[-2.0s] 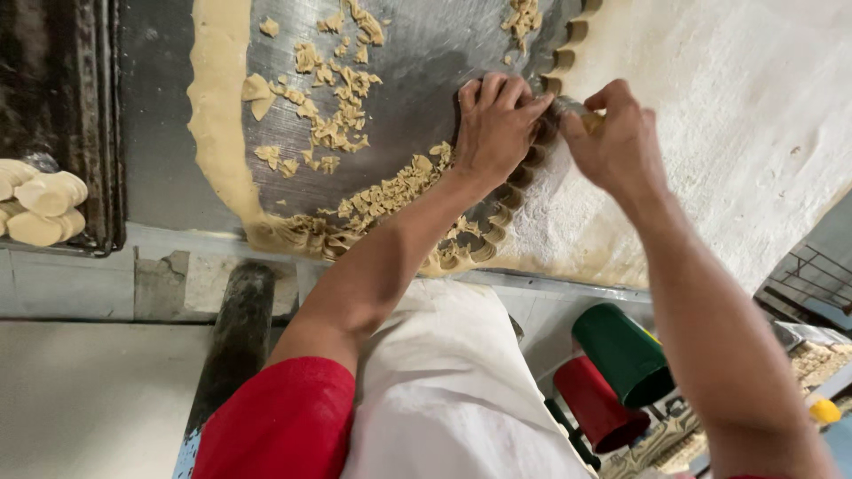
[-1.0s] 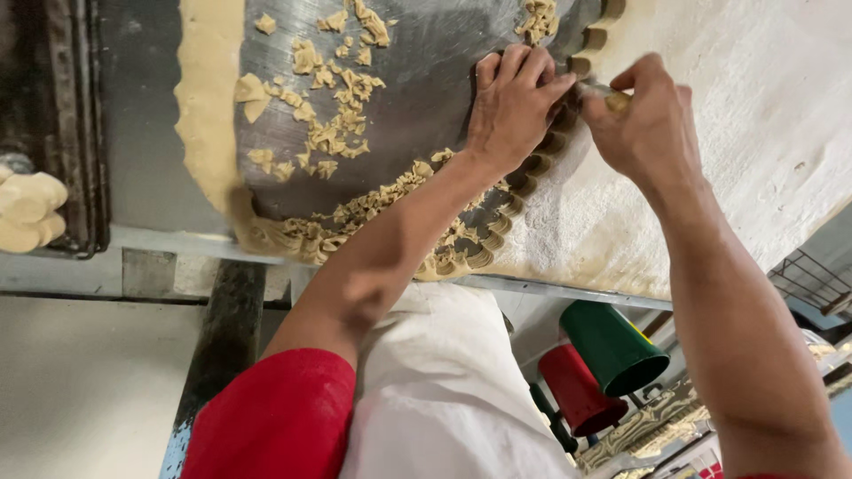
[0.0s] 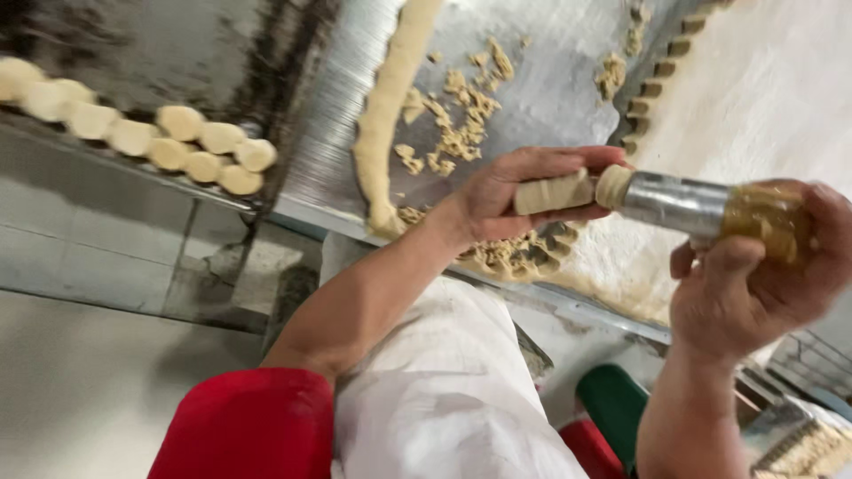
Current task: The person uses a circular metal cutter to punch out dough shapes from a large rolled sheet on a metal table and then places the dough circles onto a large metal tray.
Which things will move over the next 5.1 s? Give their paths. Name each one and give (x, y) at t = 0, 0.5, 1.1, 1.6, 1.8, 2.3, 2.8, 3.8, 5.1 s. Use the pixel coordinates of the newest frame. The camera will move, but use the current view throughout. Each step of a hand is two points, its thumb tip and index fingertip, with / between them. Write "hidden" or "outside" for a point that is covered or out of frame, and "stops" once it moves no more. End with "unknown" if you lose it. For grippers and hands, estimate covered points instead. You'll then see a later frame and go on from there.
metal tube cutter with yellow grip: (712, 213) (614, 203) (609, 225) (607, 237) (668, 162) (664, 125) (666, 127) (689, 92) (789, 181)
stack of dough circles: (554, 194) (296, 112) (108, 90) (114, 90) stops
left hand: (571, 158)/(612, 162) (292, 111)/(340, 54) (92, 123)/(125, 72) (173, 51)/(189, 15) (493, 120)/(511, 106) (624, 133)/(640, 108) (610, 118)/(644, 101) (638, 85)/(672, 74) (611, 132)/(650, 129)
right hand: (725, 255)/(793, 201) (646, 222)/(625, 224) (567, 256)/(573, 261) (592, 240)/(616, 223) (663, 162)/(680, 155) (661, 128)/(678, 122) (663, 128)/(674, 120) (689, 99)/(705, 90) (838, 226)/(847, 173)

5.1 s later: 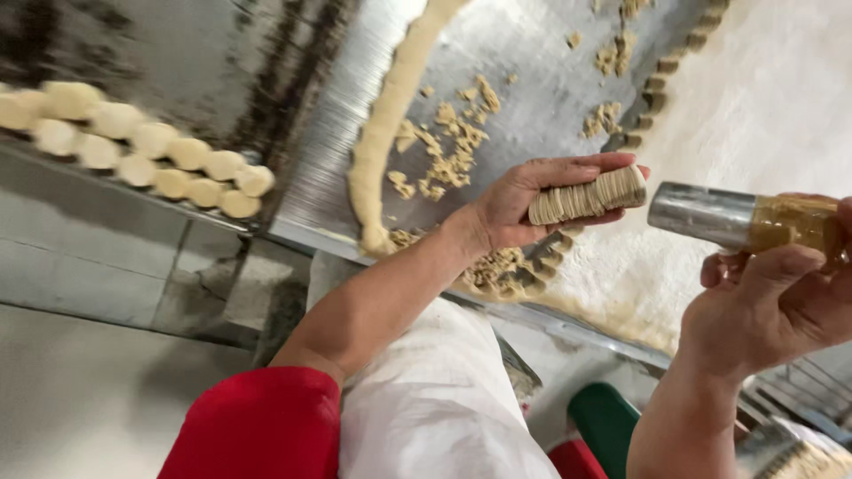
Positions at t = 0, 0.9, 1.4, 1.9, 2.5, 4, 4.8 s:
metal tube cutter with yellow grip: (745, 221) (632, 234) (606, 237) (678, 100) (654, 99) (580, 215) (613, 259)
stack of dough circles: (587, 196) outside outside stops
stack of dough circles: hidden hidden hidden hidden hidden (519, 203) (524, 248)
left hand: (588, 167)/(625, 165) outside/(7, 33) outside (629, 95)/(649, 75) (635, 92)/(633, 87) (531, 176)/(552, 179) (565, 210)/(586, 217)
right hand: (787, 265)/(797, 215) (553, 279)/(566, 277) (595, 239)/(615, 233) (675, 92)/(696, 92) (650, 92)/(665, 86) (558, 243)/(590, 208) (650, 276)/(675, 250)

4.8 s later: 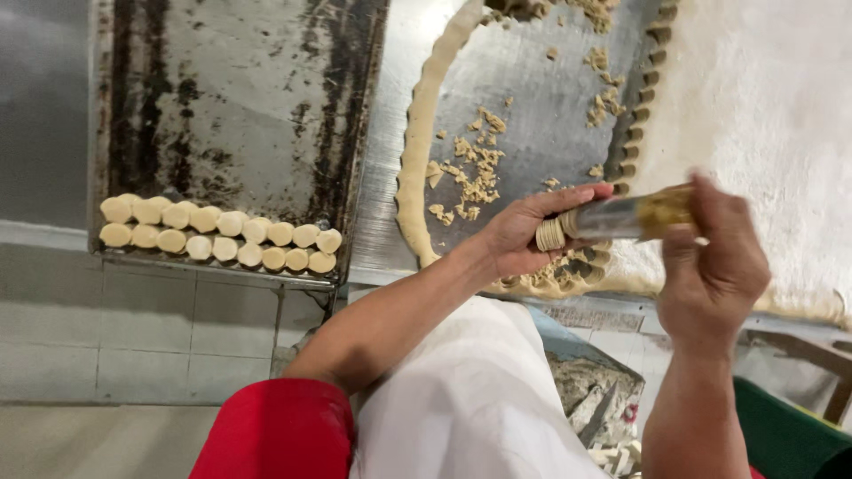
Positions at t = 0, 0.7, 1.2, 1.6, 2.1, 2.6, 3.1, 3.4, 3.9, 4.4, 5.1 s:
metal tube cutter with yellow grip: (636, 216) (611, 257) (637, 262) (625, 272) (613, 266) (636, 257) (617, 246) (649, 249) (621, 238) (572, 286) (598, 238)
stack of dough circles: (556, 232) (340, 185) (290, 200) (318, 222) stops
left hand: (585, 190)/(609, 191) (350, 209)/(348, 168) (293, 211)/(296, 183) (429, 238)/(435, 216) (588, 275)/(585, 265) (598, 265)/(607, 245) (592, 269)/(587, 266) (597, 244)/(621, 235) (599, 242)/(599, 236) (564, 255)/(579, 240) (424, 203)/(444, 180)
right hand: (675, 219)/(689, 190) (647, 258)/(652, 236) (643, 270)/(659, 274) (624, 277)/(635, 269) (610, 263)/(625, 260) (634, 262)/(647, 253) (612, 248)/(623, 240) (640, 251)/(653, 247) (616, 233)/(626, 230) (569, 296)/(575, 271) (630, 245)/(649, 210)

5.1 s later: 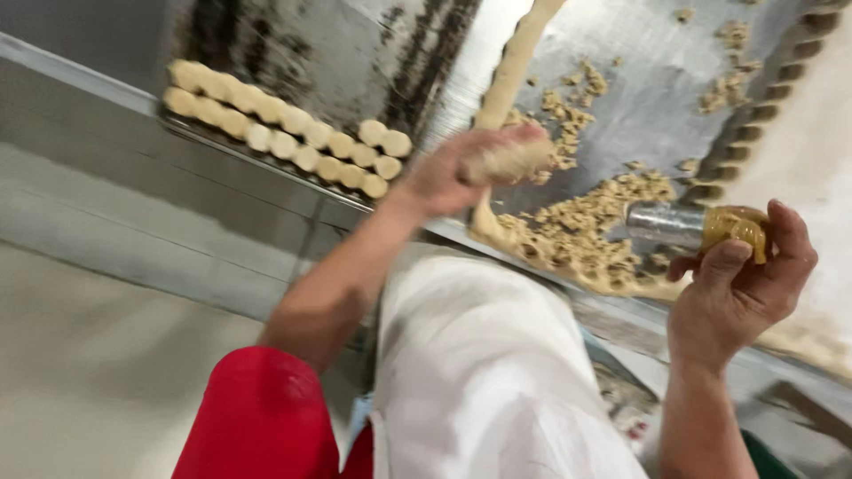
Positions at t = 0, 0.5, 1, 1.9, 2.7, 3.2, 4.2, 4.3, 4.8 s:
metal tube cutter with yellow grip: (698, 229) (618, 212) (550, 196) hidden (689, 222) (720, 220) (709, 211) (703, 214) (742, 203)
stack of dough circles: (506, 161) (315, 97) (304, 108) hidden hidden hidden hidden hidden hidden
left hand: (510, 145)/(534, 128) (330, 117)/(338, 92) (298, 118)/(310, 86) (533, 181)/(530, 176) (664, 225)/(666, 221) (680, 214)/(700, 203) (677, 213)/(685, 205) (671, 215)/(674, 211) (683, 195)/(716, 190)
right hand: (739, 243)/(773, 210) (660, 193)/(649, 187) (530, 191)/(545, 197) (703, 222)/(713, 224) (690, 223)/(696, 223) (718, 222)/(734, 220) (703, 209)/(713, 207) (703, 205)/(714, 205) (742, 202)/(758, 197)

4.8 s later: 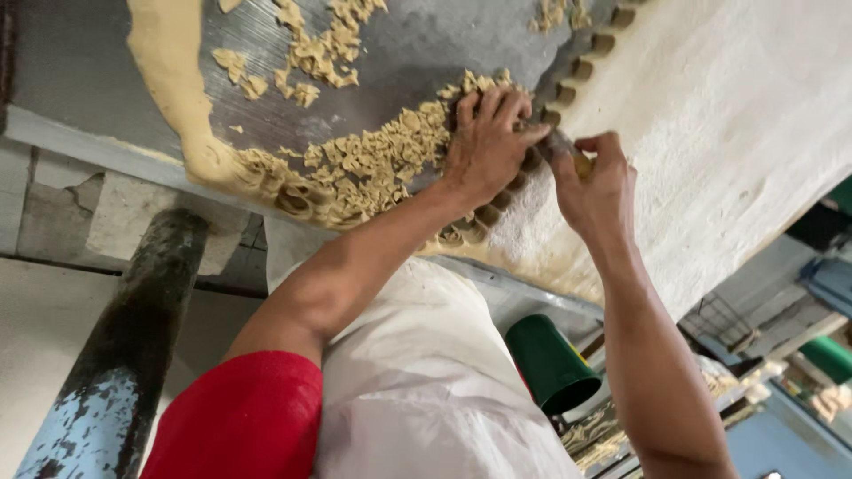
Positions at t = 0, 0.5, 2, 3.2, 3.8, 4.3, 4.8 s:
metal tube cutter with yellow grip: (567, 153) (550, 139) (495, 179) (589, 136) (596, 135) (587, 111) (619, 98)
left hand: (514, 133)/(548, 131) (513, 150)/(514, 145) outside (535, 132)/(559, 112) (544, 123)/(573, 102) (546, 101)/(552, 91) (568, 65)/(604, 63)
right hand: (567, 153)/(583, 147) (555, 128)/(561, 132) (481, 214)/(480, 226) (582, 130)/(605, 129) (584, 132)/(602, 127) (579, 97)/(588, 99) (619, 96)/(638, 94)

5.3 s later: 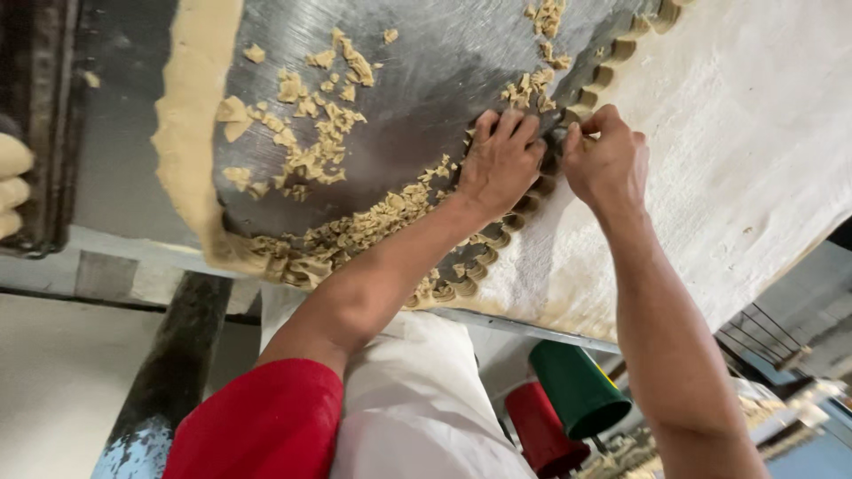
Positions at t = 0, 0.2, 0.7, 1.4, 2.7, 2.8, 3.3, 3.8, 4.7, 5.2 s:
metal tube cutter with yellow grip: (568, 138) (534, 178) (618, 322) (482, 245) (413, 223) (511, 222) (609, 131) (582, 112) (602, 93) (634, 92)
stack of dough circles: hidden hidden (493, 251) outside outside outside outside hidden hidden hidden
left hand: (532, 156)/(533, 151) (522, 155)/(526, 104) (497, 226)/(540, 227) (18, 108)/(41, 64) outside outside (566, 122)/(591, 98) (559, 129)/(568, 104) (567, 100)/(578, 79) (586, 91)/(612, 67)
right hand: (576, 132)/(585, 135) (539, 194)/(536, 177) (646, 380)/(696, 324) (479, 230)/(476, 226) (422, 181)/(423, 183) (506, 211)/(530, 213) (612, 131)/(625, 133) (585, 109)/(598, 115) (594, 100)/(614, 92) (632, 88)/(655, 79)

